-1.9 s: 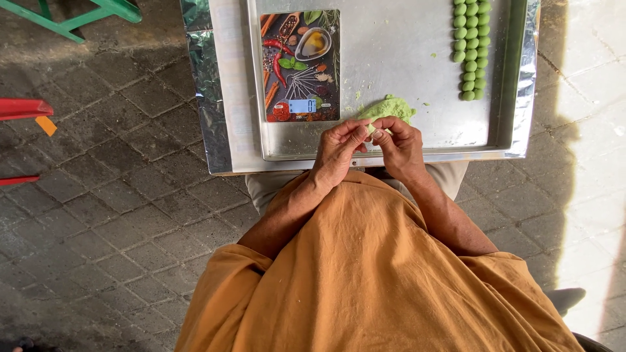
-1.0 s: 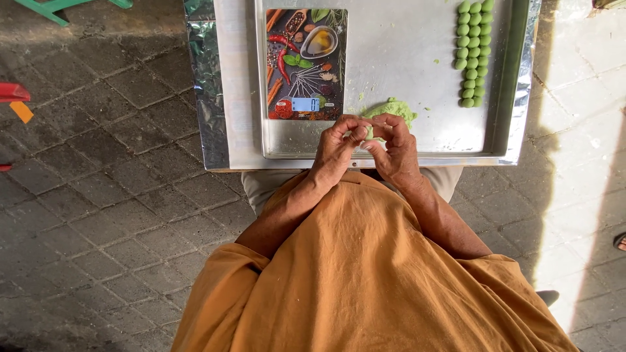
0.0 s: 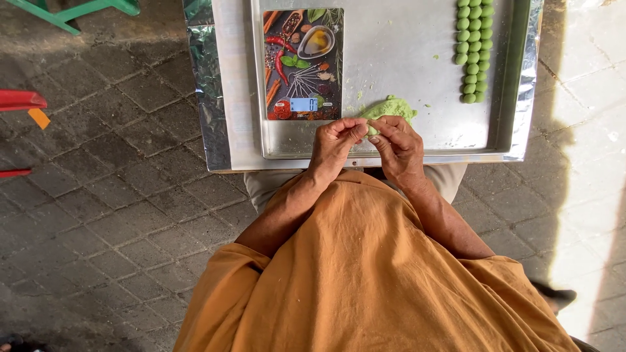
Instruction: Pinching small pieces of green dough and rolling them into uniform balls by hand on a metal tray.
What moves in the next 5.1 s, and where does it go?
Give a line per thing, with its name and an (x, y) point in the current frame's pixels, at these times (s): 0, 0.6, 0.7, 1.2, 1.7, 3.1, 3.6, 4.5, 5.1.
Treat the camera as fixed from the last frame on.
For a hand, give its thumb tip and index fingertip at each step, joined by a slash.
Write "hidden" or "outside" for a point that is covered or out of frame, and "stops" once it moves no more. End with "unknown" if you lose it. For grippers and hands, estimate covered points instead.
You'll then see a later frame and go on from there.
left hand: (366, 125)/(367, 123) (368, 125)/(375, 132) (363, 125)/(374, 134) (372, 139)/(366, 133) (360, 124)/(369, 113) (370, 137)/(375, 114) (364, 131)/(368, 96) (327, 141)/(365, 83) (329, 193)/(343, 95)
right hand: (370, 134)/(371, 119) (369, 140)/(377, 120) (365, 142)/(368, 123) (376, 133)/(364, 133) (372, 131)/(372, 127) (370, 135)/(376, 127) (388, 120)/(394, 82) (352, 196)/(372, 109) (354, 194)/(365, 113)

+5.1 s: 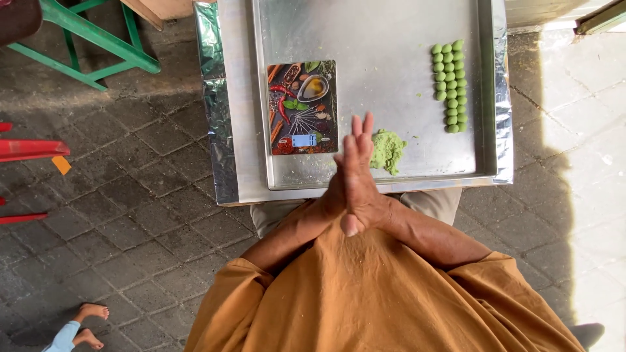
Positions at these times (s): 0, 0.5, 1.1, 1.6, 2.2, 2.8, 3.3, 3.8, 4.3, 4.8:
left hand: (326, 209)/(334, 125) (326, 163)/(350, 115) (313, 153)/(337, 106) (337, 171)/(352, 117) (310, 150)/(334, 107) (338, 208)/(340, 133) (346, 183)/(359, 114) (324, 149)/(350, 107) (305, 147)/(329, 100) (326, 206)/(339, 134)
right hand: (350, 212)/(355, 140) (345, 187)/(359, 119) (353, 183)/(366, 113) (355, 182)/(372, 112) (348, 180)/(362, 129) (342, 201)/(350, 145) (357, 190)/(366, 131) (360, 174)/(371, 113) (348, 183)/(353, 120) (337, 200)/(336, 139)

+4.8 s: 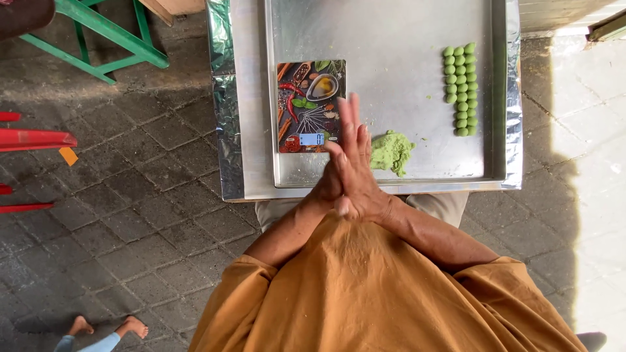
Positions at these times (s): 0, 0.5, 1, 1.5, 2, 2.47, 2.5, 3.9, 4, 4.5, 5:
small green dough ball: hidden hidden hidden hidden hidden hidden hidden hidden (360, 167) (359, 162) (398, 151)
left hand: (334, 205)/(349, 134) (347, 162)/(363, 107) (327, 158)/(355, 110) (323, 138)/(363, 109) (325, 161)/(328, 111) (320, 163)/(334, 110) (326, 176)/(333, 125) (321, 128)/(364, 116) (319, 127)/(361, 117) (317, 126)/(361, 105) (314, 133)/(350, 111)
right hand: (344, 200)/(346, 139) (368, 230)/(379, 161) (355, 194)/(359, 134) (352, 179)/(353, 118) (341, 181)/(343, 127) (345, 181)/(346, 132) (346, 180)/(348, 131) (351, 180)/(354, 124) (372, 159)/(373, 102) (356, 174)/(361, 151) (391, 154)/(396, 146)

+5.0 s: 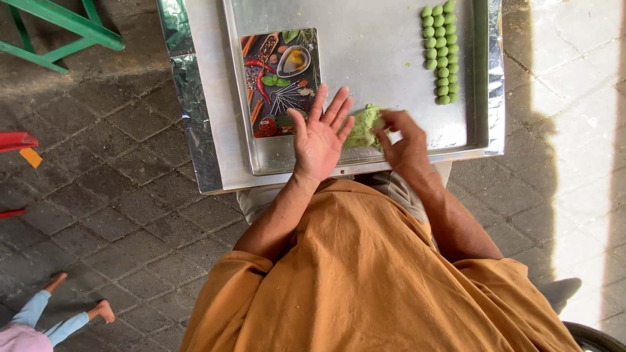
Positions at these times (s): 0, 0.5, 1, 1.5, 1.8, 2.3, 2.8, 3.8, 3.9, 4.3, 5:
small green dough ball: (378, 125) (437, 75) (429, 74) stops
small green dough piece: hidden hidden hidden hidden hidden hidden (372, 124) (316, 110) (297, 94) (270, 76) (270, 76)
left hand: (285, 113)/(323, 85) (289, 137)/(314, 115) (294, 135)/(320, 116) (363, 148)/(363, 127) (357, 143)/(363, 131) (355, 141)/(361, 131) (372, 137)/(371, 110) (311, 111)/(312, 105) (291, 95)/(293, 88) (255, 87)/(248, 63) (169, 120)/(186, 96)
right hand: (370, 129)/(375, 120) (438, 81)/(445, 73) (456, 82)/(440, 75) (397, 115)/(391, 111) (376, 121)/(368, 113) (370, 116)/(365, 109) (373, 118)/(374, 117) (359, 129)/(361, 125) (365, 126)/(364, 124) (378, 129)/(376, 124) (370, 130)/(368, 126)

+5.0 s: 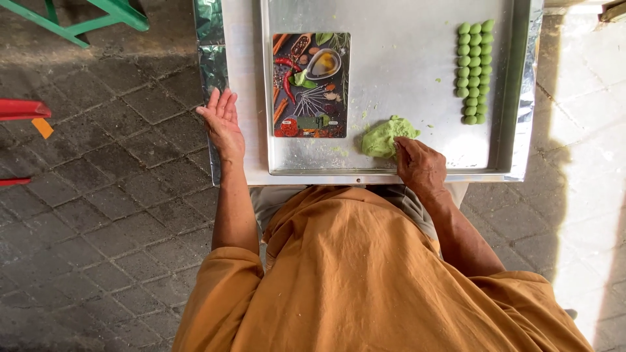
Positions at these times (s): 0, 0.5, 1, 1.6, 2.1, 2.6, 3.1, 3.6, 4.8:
small green dough piece: (300, 77) (300, 77) (303, 75) (373, 145) (380, 150) (378, 156) (380, 161) (375, 153) (379, 147)
left hand: (195, 110)/(213, 88) (203, 106)/(218, 89) (309, 84)/(306, 72) (373, 146)/(372, 129) (377, 148)/(377, 141) (374, 157)/(373, 145) (370, 157)/(372, 158) (367, 151)/(369, 149) (373, 146)/(376, 143)
right hand: (397, 144)/(395, 139) (397, 144)/(394, 140) (398, 145)/(395, 140) (373, 143)/(372, 137) (382, 156)/(379, 145) (383, 159)/(381, 152) (383, 163)/(381, 149) (383, 149)/(376, 151) (388, 146)/(380, 144)

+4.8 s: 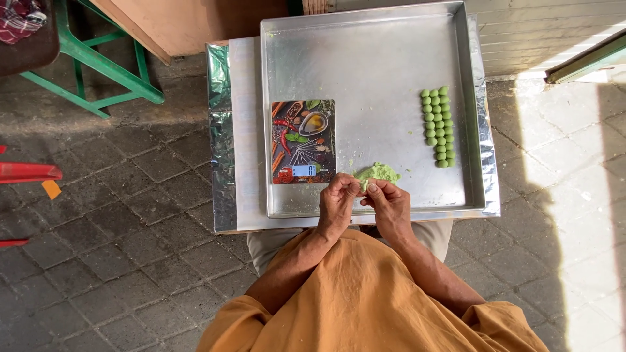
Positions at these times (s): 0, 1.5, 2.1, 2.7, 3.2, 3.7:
left hand: (358, 183)/(361, 182) (359, 188)/(362, 193) (370, 195)/(371, 182) (363, 190)/(364, 191) (364, 193)/(361, 187) (358, 194)/(360, 193)

